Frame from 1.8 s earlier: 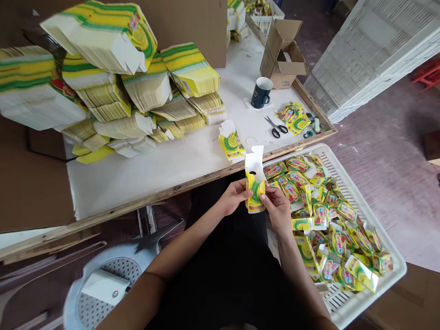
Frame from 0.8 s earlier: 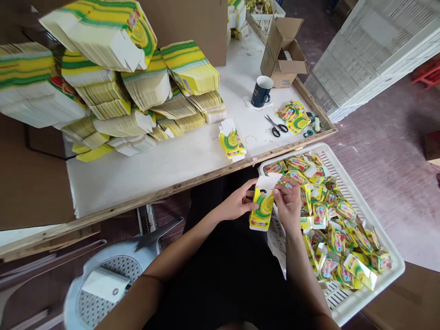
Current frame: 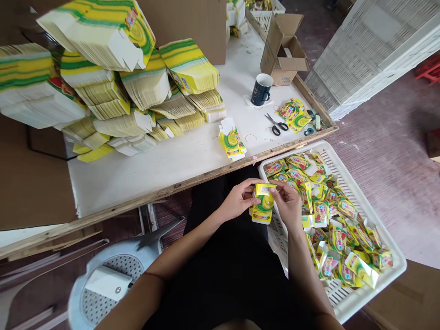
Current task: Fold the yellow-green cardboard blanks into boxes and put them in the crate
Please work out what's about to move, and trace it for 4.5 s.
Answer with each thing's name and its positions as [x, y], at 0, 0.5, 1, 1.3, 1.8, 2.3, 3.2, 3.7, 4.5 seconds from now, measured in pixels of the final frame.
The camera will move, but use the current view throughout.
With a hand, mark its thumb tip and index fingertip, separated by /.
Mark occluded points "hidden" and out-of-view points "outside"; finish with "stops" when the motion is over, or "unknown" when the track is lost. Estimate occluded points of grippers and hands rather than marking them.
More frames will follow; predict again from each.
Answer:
yellow-green cardboard box blank: [263, 204] [288, 203] [317, 202] [317, 202] [317, 202] [317, 202] [317, 202] [317, 202] hidden
yellow-green cardboard box blank: [232, 138] [230, 139] [262, 172] [254, 181] [259, 183] [259, 201] [271, 200] [276, 190] hidden
left hand: [266, 202]/[265, 184] [231, 152]/[220, 140] [255, 189]/[261, 181] [254, 188]/[263, 183] [258, 190]/[252, 168] [261, 202]/[261, 179] [267, 200]/[268, 181] [266, 187]/[273, 175] [289, 199]/[299, 188]
right hand: [268, 189]/[266, 185] [312, 194]/[312, 196] [266, 186]/[272, 182] [261, 191]/[263, 188] [261, 191]/[273, 175] [272, 187]/[270, 178] [281, 190]/[281, 181] [282, 191]/[281, 188] [307, 207]/[318, 200]

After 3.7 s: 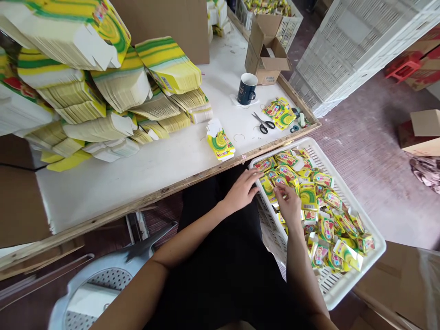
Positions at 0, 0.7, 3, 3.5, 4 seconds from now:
left hand: [259, 185]/[264, 173] [282, 195]/[291, 183] [263, 183]/[259, 168] [224, 198]/[225, 194] [221, 203]/[224, 199]
right hand: [275, 188]/[274, 185] [300, 201]/[310, 194] [354, 270]/[355, 279] [346, 266]/[366, 283] [342, 266]/[362, 274]

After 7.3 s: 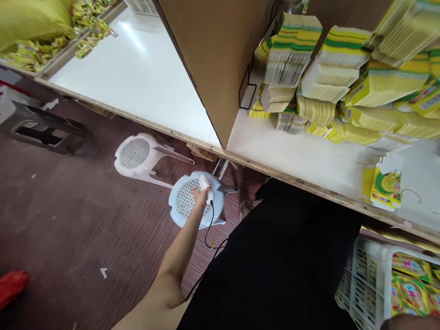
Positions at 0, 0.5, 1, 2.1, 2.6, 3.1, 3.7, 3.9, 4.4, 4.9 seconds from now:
white plastic crate of folded boxes: [402, 284] [402, 284] [402, 284] [402, 284] outside outside outside outside outside outside
white power bank with cable: hidden [216, 185] [242, 191] hidden [297, 210] [319, 220] [356, 238] [394, 261] outside outside

